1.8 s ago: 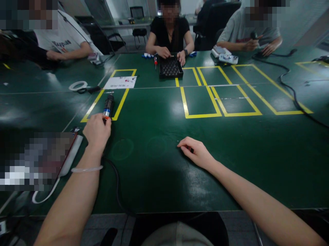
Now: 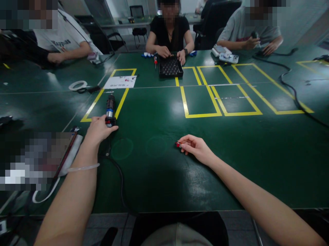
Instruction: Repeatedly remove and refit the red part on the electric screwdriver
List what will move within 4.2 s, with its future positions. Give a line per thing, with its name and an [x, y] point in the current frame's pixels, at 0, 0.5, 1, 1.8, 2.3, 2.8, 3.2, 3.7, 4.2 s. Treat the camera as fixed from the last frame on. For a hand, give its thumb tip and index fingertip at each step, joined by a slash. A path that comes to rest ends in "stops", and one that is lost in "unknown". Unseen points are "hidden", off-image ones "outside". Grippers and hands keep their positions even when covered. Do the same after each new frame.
black and blue corded electric screwdriver: [110, 112] [153, 119] [179, 128] [178, 127] [141, 116] [109, 110] stops
small red switch part: [178, 144] [179, 143] [179, 144] [174, 143] [135, 131] [106, 123] [105, 121] [155, 130] [173, 148]
left hand: [119, 126]/[110, 120] [154, 138]/[149, 121] [176, 150]/[175, 130] [177, 145]/[175, 127] [142, 131]/[136, 118] [114, 122]/[105, 113] [112, 121]/[106, 122] [155, 133]/[157, 130] [174, 151]/[175, 149]

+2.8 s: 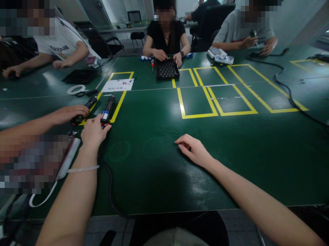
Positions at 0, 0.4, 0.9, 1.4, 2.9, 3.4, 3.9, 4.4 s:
black and blue corded electric screwdriver: [106, 113] [105, 113] [106, 114] [106, 114] [150, 124] [169, 129] stops
small red switch part: [104, 126] [103, 124] [151, 131] [169, 149] [175, 145] [174, 144] [172, 145] [168, 145]
left hand: [112, 125]/[102, 116] [110, 123]/[103, 125] [151, 135]/[153, 131] [170, 152]/[171, 150] [154, 143]/[148, 127] [170, 150]/[168, 131] [172, 150]/[169, 132] [170, 147]/[167, 130]
right hand: [181, 146]/[176, 145] [180, 147]/[176, 146] [178, 147]/[174, 146] [173, 152]/[174, 149] [177, 148]/[177, 143] [178, 148]/[176, 145] [176, 147]/[173, 148] [179, 146]/[175, 146]

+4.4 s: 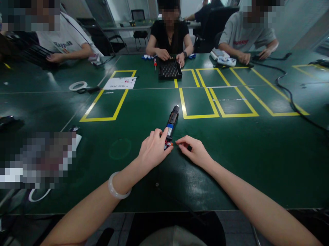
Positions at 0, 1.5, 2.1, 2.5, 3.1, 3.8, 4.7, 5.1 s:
black and blue corded electric screwdriver: [170, 128] [106, 109] [106, 111] [106, 111] [106, 111] [104, 111] [173, 126] [175, 127]
small red switch part: [169, 144] [104, 113] [164, 140] [170, 144] [174, 148] [174, 147] [176, 143] [175, 143]
left hand: [171, 146]/[169, 130] [112, 116]/[107, 116] [164, 143]/[166, 137] [169, 147]/[172, 142] [167, 148]/[170, 144] [112, 124]/[101, 119] [170, 149]/[169, 131] [171, 150]/[170, 132]

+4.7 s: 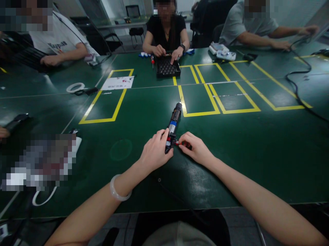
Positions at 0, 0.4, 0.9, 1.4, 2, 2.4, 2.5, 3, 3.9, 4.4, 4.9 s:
black and blue corded electric screwdriver: [173, 125] [175, 126] [175, 126] [167, 124] [117, 113] [107, 111] [107, 111] [106, 113] [106, 113] [106, 113] [111, 113]
small red switch part: [177, 142] [176, 142] [174, 143] [166, 141] [116, 125] [109, 124] [108, 124] [141, 123] [174, 148] stops
left hand: [171, 148]/[170, 130] [173, 149]/[171, 131] [176, 147]/[171, 129] [168, 143]/[167, 125] [122, 124]/[115, 114] [113, 124]/[106, 119] [112, 124]/[106, 122] [142, 124]/[143, 122] [173, 151]/[173, 149] [134, 123]/[127, 111] [117, 129]/[110, 118]
right hand: [181, 146]/[180, 146] [179, 145]/[177, 146] [181, 144]/[177, 144] [183, 145]/[177, 142] [183, 145]/[177, 142] [182, 145]/[177, 142] [182, 145]/[177, 142] [182, 145]/[176, 143] [175, 150]/[176, 148] stops

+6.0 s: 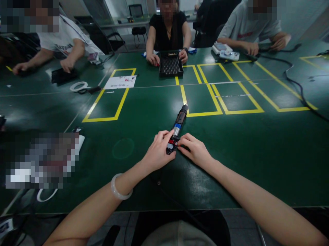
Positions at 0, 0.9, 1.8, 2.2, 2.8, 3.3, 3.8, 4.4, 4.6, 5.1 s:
black and blue corded electric screwdriver: [177, 128] [160, 121] [105, 111] [106, 113] [106, 113] [106, 113] [105, 112] [123, 114] [143, 117] [176, 130]
small red switch part: [176, 144] [156, 136] [106, 123] [135, 120] [173, 146] [177, 150] [177, 147] [178, 145] [178, 144] [177, 147]
left hand: [174, 152]/[176, 131] [160, 138]/[157, 122] [112, 122]/[103, 123] [132, 119]/[135, 118] [171, 149]/[172, 144] [175, 156]/[175, 152] [114, 125]/[106, 118] [129, 130]/[121, 120] [146, 134]/[141, 121] [171, 152]/[172, 133]
right hand: [180, 147]/[178, 148] [183, 148]/[177, 146] [183, 148]/[177, 147] [183, 147]/[177, 147] [178, 149]/[176, 147] [177, 155]/[178, 150] [181, 151]/[180, 147] stops

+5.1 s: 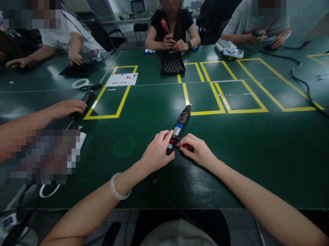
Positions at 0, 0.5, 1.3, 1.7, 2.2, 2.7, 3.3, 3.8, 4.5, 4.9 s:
black and blue corded electric screwdriver: [178, 128] [179, 127] [143, 112] [106, 108] [105, 108] [106, 109] [106, 109] [103, 109] [137, 112] [176, 126]
small red switch part: [178, 146] [175, 144] [141, 126] [109, 117] [105, 113] [172, 147] [175, 151] [177, 148] [177, 146] [179, 144]
left hand: [172, 150]/[174, 131] [176, 150]/[175, 132] [144, 127]/[139, 115] [113, 118]/[103, 111] [111, 114]/[106, 112] [171, 152]/[171, 146] [171, 151]/[171, 145] [112, 120]/[101, 114] [141, 128]/[135, 115] [171, 147]/[174, 128]
right hand: [182, 148]/[180, 148] [181, 149]/[176, 148] [185, 146]/[180, 142] [185, 147]/[179, 143] [185, 147]/[179, 144] [179, 150]/[177, 147] [178, 154]/[179, 152] [180, 151]/[181, 148] [180, 149]/[181, 148] [182, 148]/[182, 148]

